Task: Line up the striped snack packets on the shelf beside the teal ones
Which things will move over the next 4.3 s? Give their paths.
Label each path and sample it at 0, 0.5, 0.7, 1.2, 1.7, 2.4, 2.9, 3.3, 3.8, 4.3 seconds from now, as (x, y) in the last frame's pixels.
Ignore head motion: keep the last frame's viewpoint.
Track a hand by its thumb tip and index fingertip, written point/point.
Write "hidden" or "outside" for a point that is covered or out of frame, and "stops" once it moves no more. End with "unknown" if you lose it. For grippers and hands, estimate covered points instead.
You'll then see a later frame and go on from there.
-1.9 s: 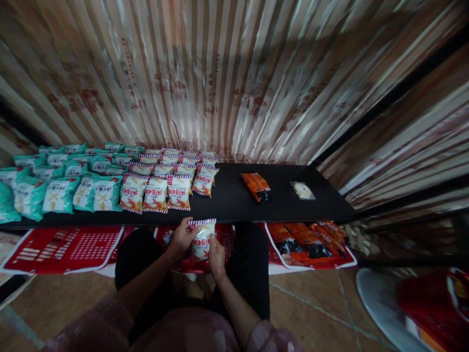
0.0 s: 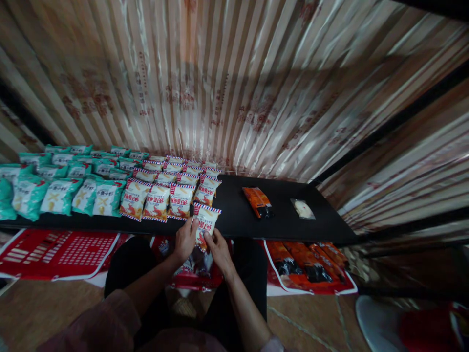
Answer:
striped snack packet: (205, 225) (209, 220) (212, 216) (211, 205) (207, 202) stops
left hand: (196, 221)/(198, 221) (199, 216)/(202, 221) (199, 217)/(203, 219) (202, 235)/(203, 217) (198, 235)/(205, 218) (196, 233)/(203, 218) (199, 221)/(203, 208) stops
right hand: (207, 232)/(204, 228) (210, 228)/(207, 224) (212, 225)/(211, 221) (212, 214)/(212, 210) (208, 210)/(212, 203) (211, 207)/(218, 198) (214, 196)/(214, 191) (219, 192)/(221, 186) (227, 186)/(223, 181) (224, 182)/(213, 182)

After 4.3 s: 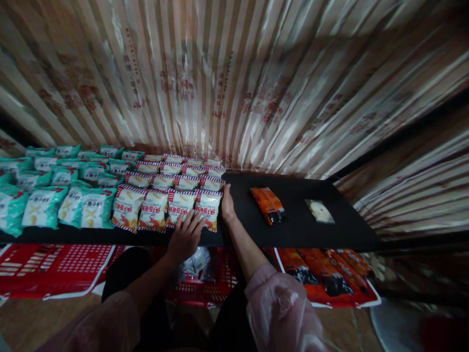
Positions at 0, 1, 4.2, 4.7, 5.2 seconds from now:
right hand: (229, 185)/(216, 184) (235, 178)/(221, 176) (209, 257)/(209, 257) (211, 253)/(209, 258) (207, 256)/(206, 260)

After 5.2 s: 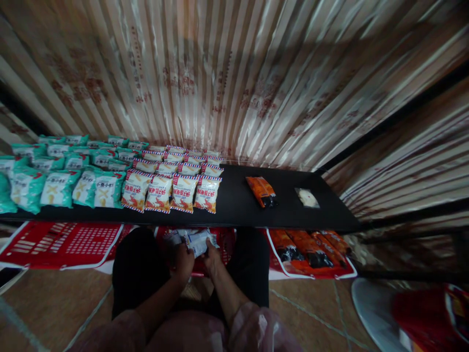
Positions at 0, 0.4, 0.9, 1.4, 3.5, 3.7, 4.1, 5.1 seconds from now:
striped snack packet: (199, 242) (200, 244) (197, 246) (196, 248) (197, 255) (194, 256) (195, 258) (210, 245)
left hand: (188, 250)/(190, 245) (197, 259)/(202, 246) (196, 259)/(204, 249) (195, 262)/(204, 252) unknown
right hand: (206, 237)/(206, 240) (203, 238)/(204, 242) (202, 238)/(203, 244) (204, 238)/(203, 245) (208, 242)/(200, 247) (202, 245)/(197, 250) (204, 243)/(199, 249) (223, 235)/(214, 234)

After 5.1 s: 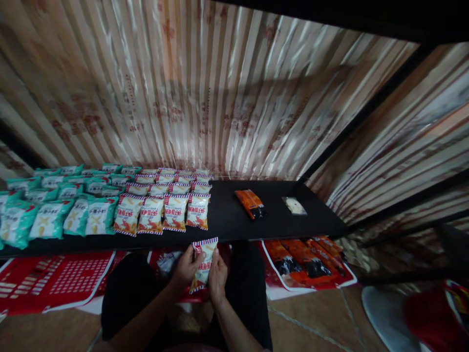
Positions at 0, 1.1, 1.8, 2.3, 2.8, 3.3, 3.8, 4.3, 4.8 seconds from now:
striped snack packet: (203, 263) (227, 225) (233, 204) (243, 199) (229, 188) (223, 179) (220, 177) stops
right hand: (216, 250)/(207, 251) (233, 221)/(228, 223) (238, 199)/(233, 204) (247, 195)/(246, 196) (233, 190)/(232, 189) (226, 184)/(225, 183) (223, 182)/(227, 178) (222, 183)/(224, 177) (229, 191)/(229, 189)

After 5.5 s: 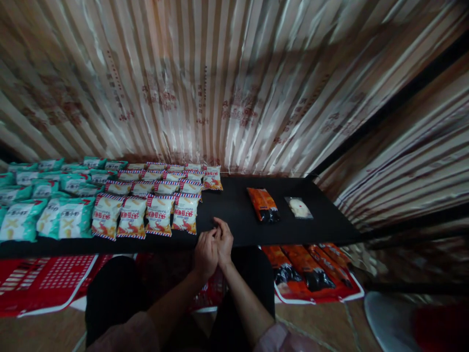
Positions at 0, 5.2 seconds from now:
left hand: (211, 240)/(217, 232) (174, 278)/(170, 269)
right hand: (219, 228)/(213, 220) (202, 265)/(197, 275)

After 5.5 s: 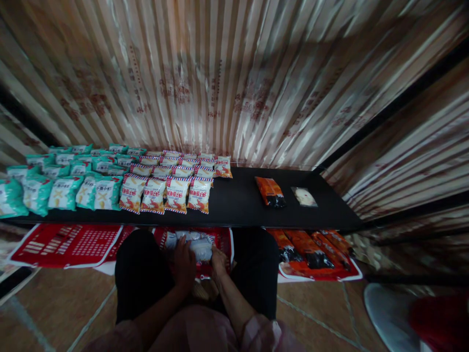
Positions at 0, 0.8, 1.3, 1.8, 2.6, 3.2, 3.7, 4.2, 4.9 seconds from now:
striped snack packet: (201, 249) (203, 255) (203, 257) (203, 255) (199, 252) (202, 250) (206, 243) (215, 237) (219, 227)
left hand: (189, 251)/(191, 241) (201, 269)/(205, 254) (200, 271)/(204, 254) (198, 254)/(201, 247) (199, 245)/(198, 245) (205, 236)/(200, 240) (202, 230)/(201, 227) (210, 235)/(211, 233) (214, 226)/(216, 226)
right hand: (212, 244)/(209, 250) (210, 241)/(209, 252) (210, 245)/(209, 250) (209, 245)/(206, 251) (204, 243)/(197, 245) (203, 245)/(204, 247) (214, 237)/(210, 242) (224, 233)/(216, 238) unknown

